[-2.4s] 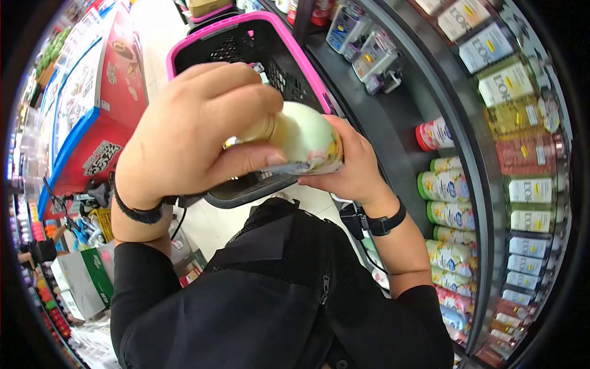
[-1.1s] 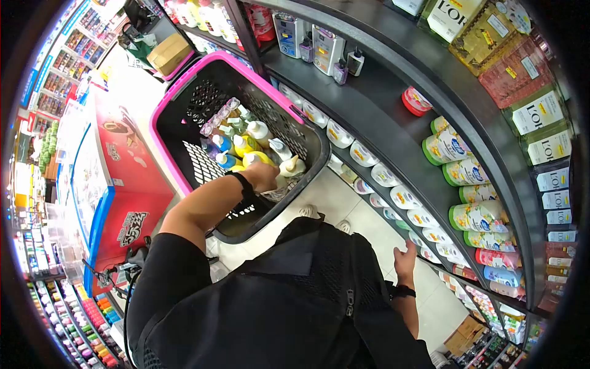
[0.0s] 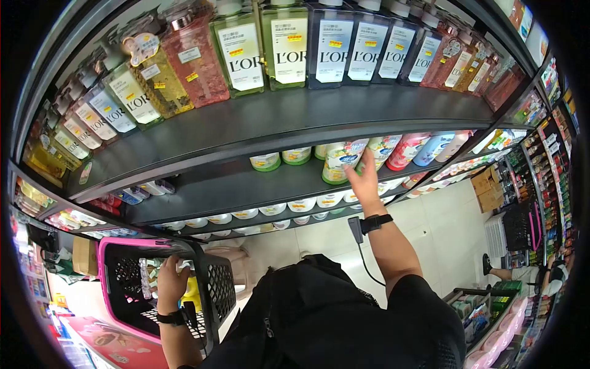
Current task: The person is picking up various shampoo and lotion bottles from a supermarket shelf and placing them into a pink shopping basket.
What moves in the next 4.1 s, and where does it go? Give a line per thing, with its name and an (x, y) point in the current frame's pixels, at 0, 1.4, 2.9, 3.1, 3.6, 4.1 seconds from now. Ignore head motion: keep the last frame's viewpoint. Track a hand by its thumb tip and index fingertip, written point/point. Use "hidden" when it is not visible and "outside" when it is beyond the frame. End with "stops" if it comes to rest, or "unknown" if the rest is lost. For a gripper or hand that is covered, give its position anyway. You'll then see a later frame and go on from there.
pale green pump bottle with gold cap: (343, 160) (305, 209) (168, 309) (171, 306) (183, 296) (197, 286)
left hand: (188, 271)/(179, 258) (272, 248)/(263, 235) (156, 305)/(152, 310) (160, 300)/(158, 305) (179, 293)/(174, 295) (198, 288)/(192, 286)
right hand: (347, 169)/(366, 148) (314, 226)/(308, 194) (242, 251)/(229, 228) (303, 237)/(300, 218) (331, 255)/(335, 245) (334, 247)/(338, 237)

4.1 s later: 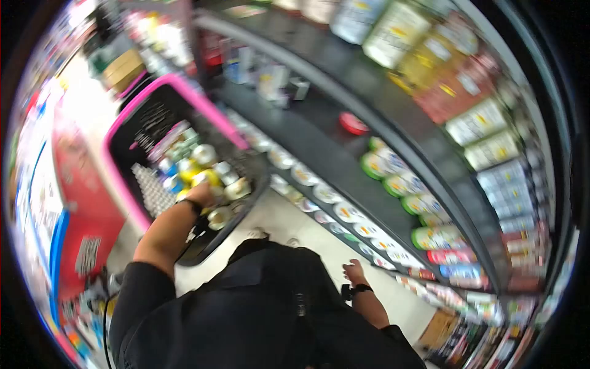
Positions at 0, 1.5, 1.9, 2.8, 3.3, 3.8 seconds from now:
pale green pump bottle with gold cap: (438, 237) (438, 241) (436, 241) (376, 262) (296, 259) (172, 213)
left hand: (214, 197)/(209, 189) (308, 215)/(305, 212) (347, 240)/(346, 236) (375, 275)/(383, 252) (289, 290)/(284, 261) (163, 214)/(159, 192)
right hand: (342, 267)/(349, 261) (434, 242)/(452, 243) (430, 242)/(446, 237) (367, 276)/(375, 243) (305, 277)/(294, 230) (241, 205)/(237, 176)

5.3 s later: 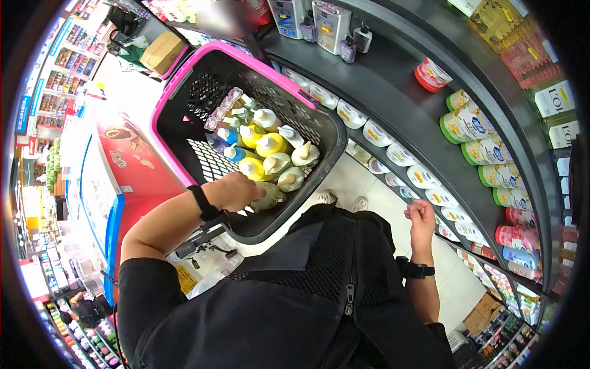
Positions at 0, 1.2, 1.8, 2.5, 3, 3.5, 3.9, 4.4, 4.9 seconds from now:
pink floral pump bottle with gold cap: (517, 238) (516, 241) (512, 237) (501, 241) (466, 219) (377, 238) (248, 221) (234, 162) (224, 149)
left hand: (247, 201)/(253, 197) (310, 169)/(308, 159) (431, 187)/(428, 178) (434, 188)/(428, 181) (455, 243)/(462, 199) (363, 256)/(355, 226) (234, 193)/(220, 169) (231, 158)/(219, 151) (211, 145)/(200, 144)
right hand: (411, 206)/(413, 202) (514, 246)/(521, 252) (514, 238)/(521, 236) (503, 245)/(513, 236) (456, 239)/(470, 198) (373, 240)/(376, 196) (341, 170)/(346, 124) (401, 237)/(406, 234) (408, 235)/(409, 233)

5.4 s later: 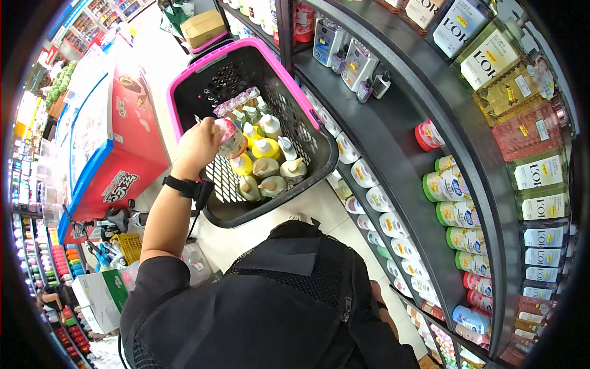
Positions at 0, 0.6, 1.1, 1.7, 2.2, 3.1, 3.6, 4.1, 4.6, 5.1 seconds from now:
pink floral pump bottle with gold cap: (230, 138) (239, 140) (252, 150) hidden hidden (250, 157) stops
blue pump bottle with gold cap: (472, 320) (472, 320) (472, 320) (472, 320) (472, 320) (469, 319) (468, 319) (440, 302) (382, 263) (267, 163)
left hand: (220, 131)/(212, 126) (235, 143)/(227, 138) (257, 161)/(253, 148) (284, 156)/(285, 140) (400, 214)/(408, 202) (396, 255)/(400, 243) (403, 259)/(406, 249) (416, 273)/(423, 261) (370, 282)/(372, 257) (238, 179)/(226, 150)
right hand: (363, 281)/(364, 282) (363, 276)/(365, 275) (362, 279)/(362, 280) (386, 295)/(386, 295) (470, 328)/(472, 338) (470, 320)/(475, 322) (474, 320)/(479, 323) (437, 311)/(452, 296) (370, 275)/(387, 242) (280, 184)/(289, 135)

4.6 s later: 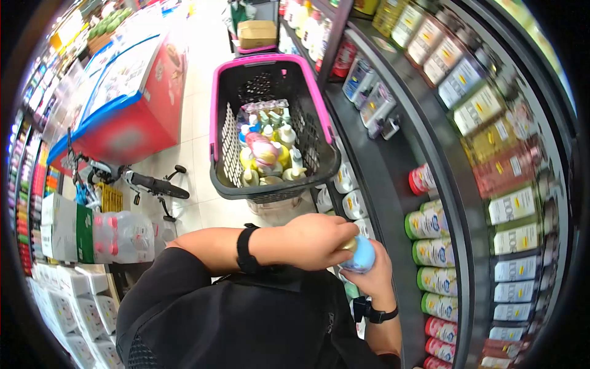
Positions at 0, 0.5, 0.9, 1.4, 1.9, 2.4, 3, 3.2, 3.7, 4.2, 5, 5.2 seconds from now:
blue pump bottle with gold cap: (359, 255) (298, 131) (292, 127) (302, 145) (301, 150) (301, 160) hidden hidden hidden hidden (288, 161) (288, 161)
pale peach pump bottle: outside outside outside outside outside outside outside outside outside outside (396, 354) (373, 308)
left hand: (347, 258)/(354, 235) (277, 126)/(276, 105) (290, 116)/(287, 106) (296, 140)/(292, 130) (294, 150)/(289, 141) (290, 173)/(283, 161) (262, 165)/(263, 166) (265, 164)/(262, 162) (339, 215)/(335, 201) (333, 261)/(336, 248) (331, 280)/(333, 267) (341, 275)/(351, 260)
right hand: (343, 271)/(366, 242) (296, 155)/(316, 120) (335, 279)/(344, 277) (308, 319)/(313, 320) (341, 317)/(343, 317) (326, 326)/(327, 331) (336, 326)/(334, 329) (363, 349)/(361, 351) outside outside (400, 353)/(407, 347) (369, 323)/(382, 311)

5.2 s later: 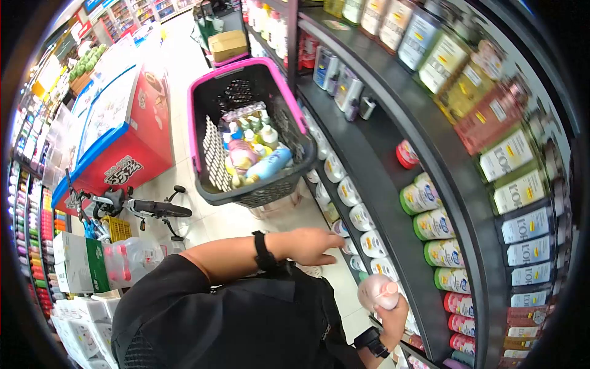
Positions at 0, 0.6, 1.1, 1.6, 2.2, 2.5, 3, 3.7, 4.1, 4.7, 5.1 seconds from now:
pale peach pump bottle: (378, 292) (235, 153) (221, 147) (220, 163) (220, 178) (221, 179) (224, 181) (224, 181) (224, 181) (224, 181) (228, 187)
left hand: (331, 262)/(340, 245) (210, 166)/(219, 128) (200, 154)/(205, 127) (197, 167)/(203, 139) (202, 173)/(207, 158) (203, 179)/(210, 165) (204, 174)/(210, 165) (209, 171)/(211, 167) (209, 171)/(211, 166) (195, 161)/(198, 156) (198, 174)/(212, 162)
right hand: (375, 309)/(388, 295) (222, 168)/(236, 146) (213, 156)/(220, 143) (208, 173)/(217, 161) (216, 189)/(225, 176) (218, 190)/(228, 174) (246, 186)/(250, 182) (252, 316)/(249, 320) (268, 315)/(267, 316) (267, 270)/(269, 270) (206, 181)/(221, 171)

